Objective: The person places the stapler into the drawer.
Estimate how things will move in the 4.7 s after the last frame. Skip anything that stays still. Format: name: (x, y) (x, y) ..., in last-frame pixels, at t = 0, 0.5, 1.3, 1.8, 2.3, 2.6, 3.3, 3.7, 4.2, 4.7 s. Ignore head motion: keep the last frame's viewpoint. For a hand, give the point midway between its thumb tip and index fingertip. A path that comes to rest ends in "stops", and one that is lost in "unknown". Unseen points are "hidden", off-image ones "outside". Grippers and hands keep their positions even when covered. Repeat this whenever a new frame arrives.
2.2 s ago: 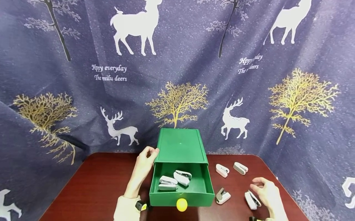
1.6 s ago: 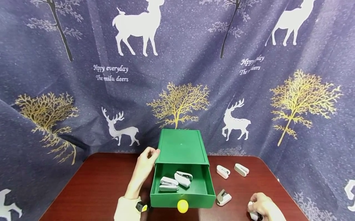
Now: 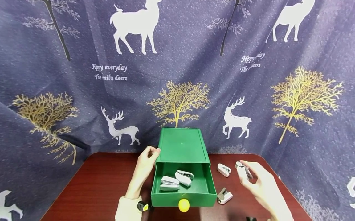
small white stapler: (245, 173) (228, 166) (200, 176) (191, 182) (197, 186) (197, 186) (199, 184) stops
right hand: (239, 169) (224, 164) (193, 176) (189, 183) (191, 189) (192, 190) (192, 181) (195, 188) (188, 215) (180, 214)

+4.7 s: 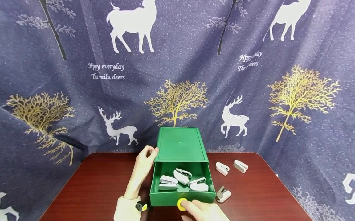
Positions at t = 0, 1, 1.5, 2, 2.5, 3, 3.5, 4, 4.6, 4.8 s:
green drawer with yellow knob: (183, 184) (182, 179) (181, 176) (181, 172) (181, 170) stops
right hand: (179, 214) (179, 196) (179, 190) (178, 181) (178, 177) (179, 174) (179, 176) (181, 182) (179, 188) (179, 187)

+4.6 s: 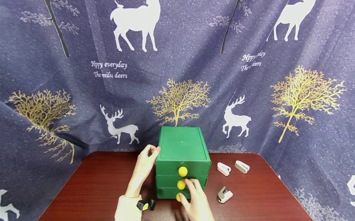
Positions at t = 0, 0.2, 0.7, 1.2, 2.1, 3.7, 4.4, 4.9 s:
green drawer with yellow knob: (181, 182) (181, 182) (181, 182) (181, 184) (182, 189) hidden (182, 199) (182, 199)
right hand: (181, 188) (180, 187) (179, 188) (179, 191) (179, 203) unknown

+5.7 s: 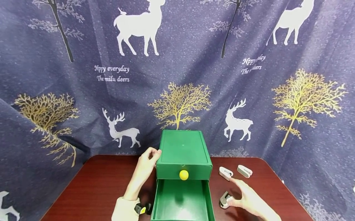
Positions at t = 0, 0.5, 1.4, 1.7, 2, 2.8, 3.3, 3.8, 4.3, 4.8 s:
small white and gray stapler: (226, 200) (227, 200) (227, 199) (227, 199) (227, 199) (226, 192) (226, 189) (221, 190) (207, 197) (193, 201)
right hand: (227, 192) (229, 201) (229, 200) (226, 200) (229, 202) (228, 195) (227, 192) (223, 195) (210, 200) (195, 202)

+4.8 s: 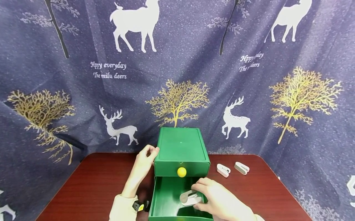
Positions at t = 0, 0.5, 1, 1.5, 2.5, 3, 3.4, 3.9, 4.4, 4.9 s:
small white and gray stapler: (191, 198) (182, 205) (173, 205) (168, 204) (160, 206) (162, 205) stops
right hand: (193, 200) (186, 207) (178, 205) (174, 203) (165, 203) (165, 204) (168, 201) (195, 179) (225, 165) (228, 161)

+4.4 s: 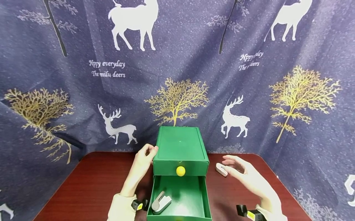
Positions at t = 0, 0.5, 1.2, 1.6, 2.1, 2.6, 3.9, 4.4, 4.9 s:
small white stapler: (222, 169) (222, 169) (222, 168) (222, 168) (223, 168) (220, 163) (228, 156) (225, 163) (213, 173)
right hand: (224, 164) (226, 160) (222, 166) (221, 169) (221, 172) (218, 167) (227, 156) (222, 162) (213, 176)

